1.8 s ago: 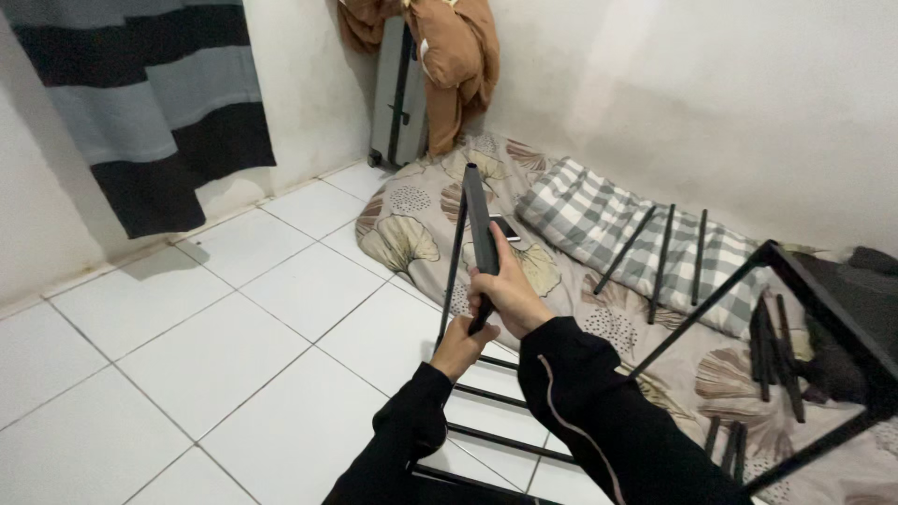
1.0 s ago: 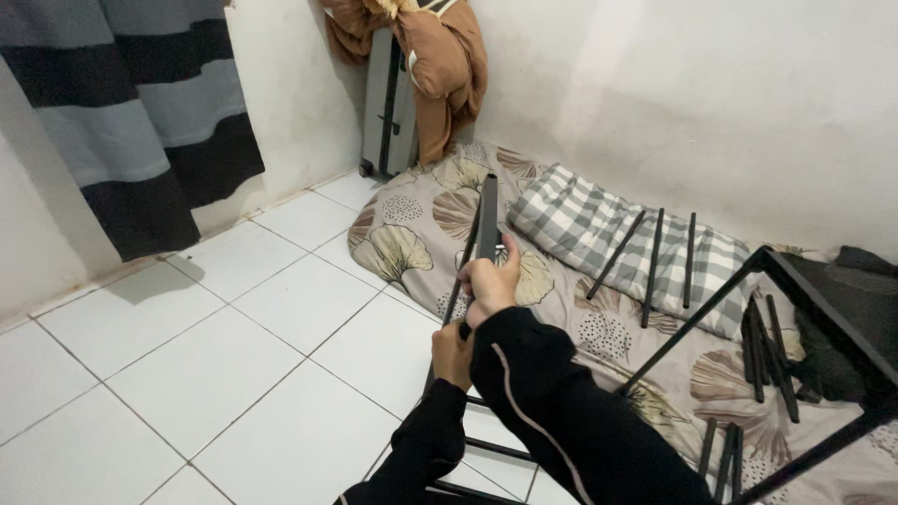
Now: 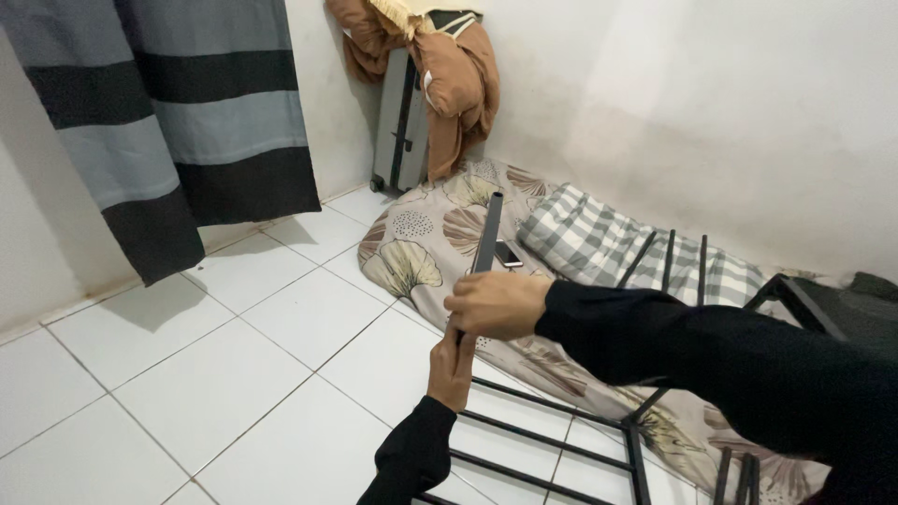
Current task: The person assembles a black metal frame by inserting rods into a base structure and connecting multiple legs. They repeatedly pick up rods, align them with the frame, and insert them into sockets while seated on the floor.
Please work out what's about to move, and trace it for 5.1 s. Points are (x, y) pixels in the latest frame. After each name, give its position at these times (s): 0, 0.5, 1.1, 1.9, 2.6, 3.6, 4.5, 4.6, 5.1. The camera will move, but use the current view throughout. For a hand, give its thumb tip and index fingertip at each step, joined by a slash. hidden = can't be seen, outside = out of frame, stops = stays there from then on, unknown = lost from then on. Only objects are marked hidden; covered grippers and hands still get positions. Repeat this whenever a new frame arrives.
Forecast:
black plastic side bracket: (484, 257) (494, 253) (515, 294) (683, 351) (786, 427) outside hidden hidden hidden
black plastic side bracket: (803, 309) (803, 309) (803, 309) (803, 309) (803, 309) (803, 309) (803, 309) (803, 309) (849, 356)
long black metal rod: (861, 503) (861, 503) (861, 503) (861, 503) (861, 503) outside outside outside (782, 455)
black metal rack frame: (533, 456) (537, 436) (532, 457) (504, 447) stops
left hand: (471, 330)/(469, 320) (475, 337)/(484, 353) (491, 338)/(483, 341) (622, 358)/(599, 343) (718, 441)/(697, 430) outside outside/(809, 500) (801, 504)/(811, 491) (785, 448)/(799, 452)
right hand: (469, 330)/(462, 317) (479, 348)/(461, 341) (500, 294)/(495, 280) (658, 304)/(664, 265) (692, 464)/(712, 416) outside (871, 473)/(821, 450) (876, 458)/(803, 433) (812, 416)/(802, 406)

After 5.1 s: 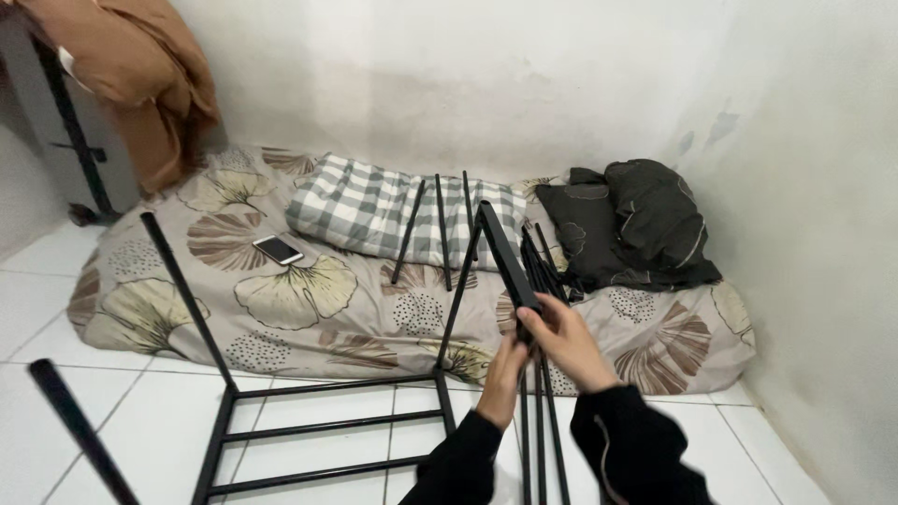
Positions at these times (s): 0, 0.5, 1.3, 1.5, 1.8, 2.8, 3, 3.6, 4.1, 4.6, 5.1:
black plastic side bracket: (508, 264) (500, 261) (510, 270) (512, 269) (512, 268) (508, 284) (506, 285) (513, 280) (499, 274) (465, 261) (489, 253)
long black metal rod: (516, 351) outside hidden hidden hidden hidden hidden (486, 458) (483, 481) (469, 449) (489, 451)
left hand: (516, 345)/(530, 339) (492, 298)/(523, 331) (512, 340)/(524, 357) (527, 347)/(528, 357) (544, 342)/(539, 356) (529, 357)/(518, 362) (521, 354)/(525, 348) (493, 349)/(486, 312) (512, 306)/(513, 314) (481, 278)/(481, 293) (510, 275)/(499, 287)
right hand: (521, 312)/(517, 304) (504, 309)/(507, 286) (493, 284)/(501, 280) (498, 293)/(506, 284) (507, 302)/(508, 281) (485, 305)/(506, 276) (485, 344)/(534, 298) (517, 348)/(494, 343) (505, 343)/(508, 318) (478, 341)/(457, 337) (505, 325)/(488, 324)

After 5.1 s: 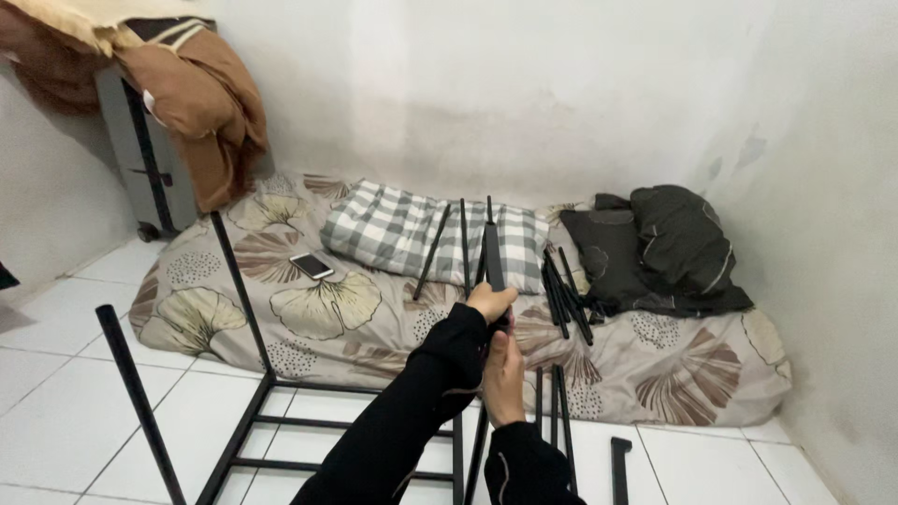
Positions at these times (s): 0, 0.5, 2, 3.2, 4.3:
black plastic side bracket: (494, 269) (492, 283) (501, 294) (488, 284) (484, 269)
left hand: (513, 290)/(504, 303) (508, 288)/(504, 302) (492, 302)/(506, 326) (489, 340)/(509, 368) (497, 321)/(518, 344)
right hand: (498, 331)/(486, 333) (507, 363)/(478, 363) (492, 371)/(475, 372) (488, 342)/(493, 284) (484, 308)/(490, 274)

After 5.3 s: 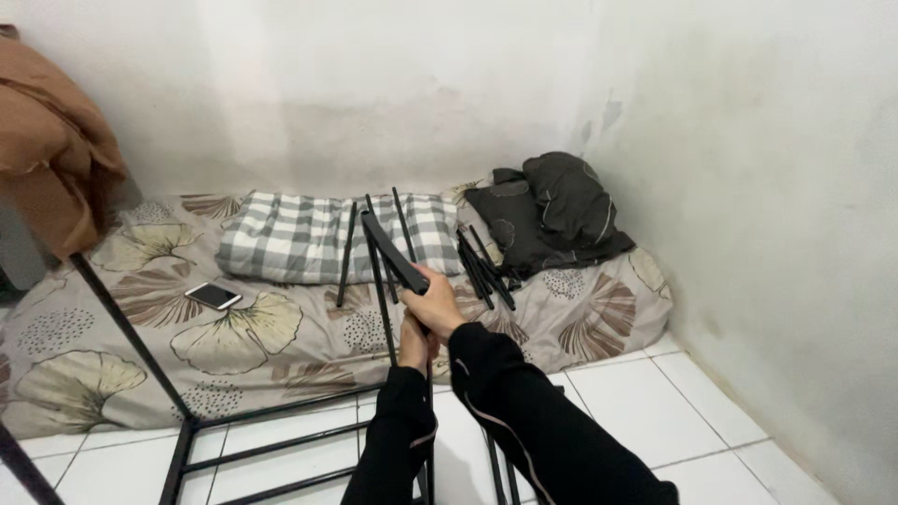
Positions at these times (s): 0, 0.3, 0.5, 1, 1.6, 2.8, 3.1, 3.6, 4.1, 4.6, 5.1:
black plastic side bracket: (394, 255) (419, 248) (400, 246) (403, 260) (416, 266) (501, 349) (506, 355) (519, 315) (488, 307) (449, 278) (444, 258)
long black metal rod: hidden hidden hidden hidden hidden hidden hidden hidden hidden (371, 456) (335, 406)
black metal rack frame: (292, 460) (292, 460) (292, 460) (292, 460) (292, 460) (219, 471) (221, 467) (231, 473) (212, 486) stops
left hand: (409, 297)/(434, 309) (418, 296)/(442, 312) (418, 297)/(439, 308) (439, 308)/(453, 337) (445, 321)/(470, 348) (449, 261)/(443, 258) (460, 279)/(451, 279) (410, 283)/(407, 295) (402, 296)/(397, 283) (441, 361)/(455, 385) (320, 281)/(357, 326)
right hand: (404, 291)/(409, 266) (415, 278)/(442, 251) (404, 282)/(412, 255) (427, 300)/(423, 267) (431, 315)/(435, 275) (423, 271)/(423, 256) (435, 286)/(428, 260) (442, 233)/(432, 207) (390, 230)/(391, 217) (396, 171)/(406, 183) (363, 301)/(362, 263)

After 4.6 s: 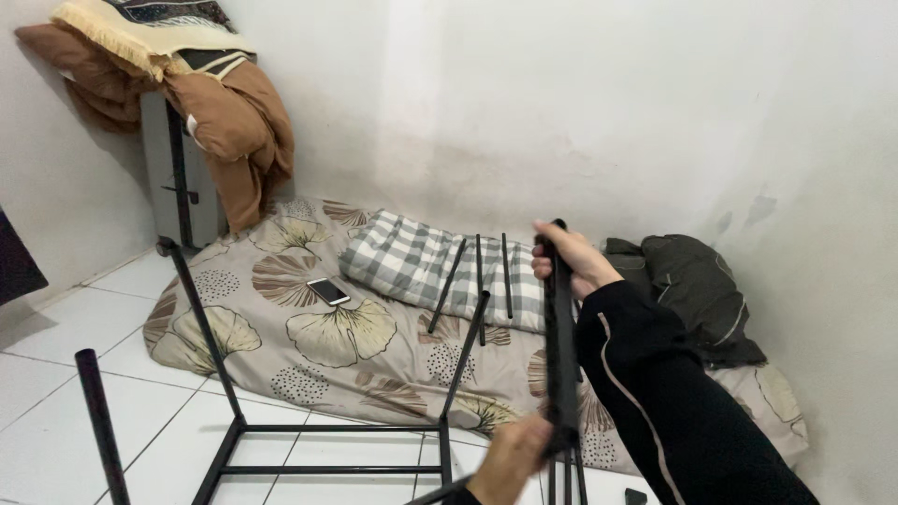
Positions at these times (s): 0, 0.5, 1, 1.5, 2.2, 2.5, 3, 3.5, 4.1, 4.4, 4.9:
black plastic side bracket: (561, 337) (568, 316) (586, 329) (565, 291) (602, 300) (579, 428) (596, 438) (571, 319) (545, 352) (581, 396) (683, 471)
long black metal rod: (446, 491) (427, 427) (442, 434) (521, 356) (410, 403) (419, 384) (382, 339) (363, 404) (396, 385) (360, 427) (434, 412)
left hand: (537, 419)/(544, 450) (444, 305)/(466, 357) (491, 343)/(485, 362) (547, 360)/(536, 363) (563, 410)/(552, 409) (514, 370)/(507, 373) (541, 326)/(525, 327) (531, 311)/(515, 339) (533, 364)/(536, 362) (561, 394)/(528, 411) (547, 392)/(537, 389)
right hand: (534, 221)/(539, 234) (482, 335)/(487, 299) (499, 322)/(520, 307) (597, 253)/(597, 257) (571, 227)/(580, 204) (597, 499)/(571, 481) (617, 355)/(634, 310) (570, 339)/(578, 296) (530, 346)/(546, 343) (586, 382)/(599, 372) (666, 340)/(669, 353)

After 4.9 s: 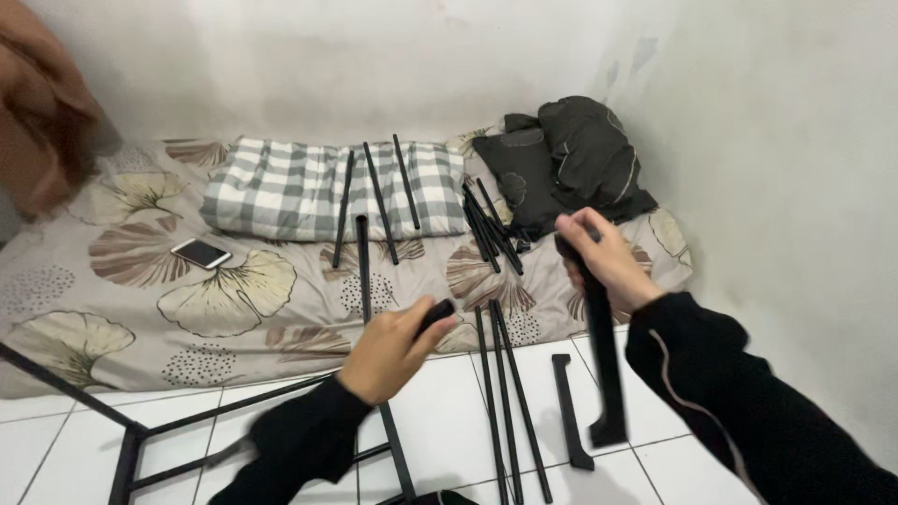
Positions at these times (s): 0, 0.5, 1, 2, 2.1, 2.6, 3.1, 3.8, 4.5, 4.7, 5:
black plastic side bracket: (599, 337) (551, 278) (531, 330) (605, 402) stops
long black metal rod: (330, 386) (314, 392) (340, 313) (440, 283) (429, 268) (439, 339) (475, 351) (507, 407) stops
black metal rack frame: (239, 456) (239, 456) (239, 456) (239, 456) (239, 456) (239, 456) (239, 456) (239, 456) (264, 458) (230, 490) (269, 489)
left hand: (448, 327)/(439, 323) (478, 326)/(466, 280) (474, 305)/(480, 275) (426, 145)/(440, 169) (410, 122)/(420, 137) (448, 328)/(453, 308) (457, 417)/(430, 380) (442, 440)/(423, 419) (50, 433)/outside outside outside
right hand: (564, 229)/(569, 241) (633, 226)/(637, 203) (556, 365)/(572, 347) (449, 424)/(434, 375) (437, 430)/(424, 399) (471, 469)/(452, 464) (477, 418)/(480, 403) (473, 411)/(481, 394) (348, 226)/(357, 225) (386, 232)/(397, 223) (404, 235)/(415, 231)

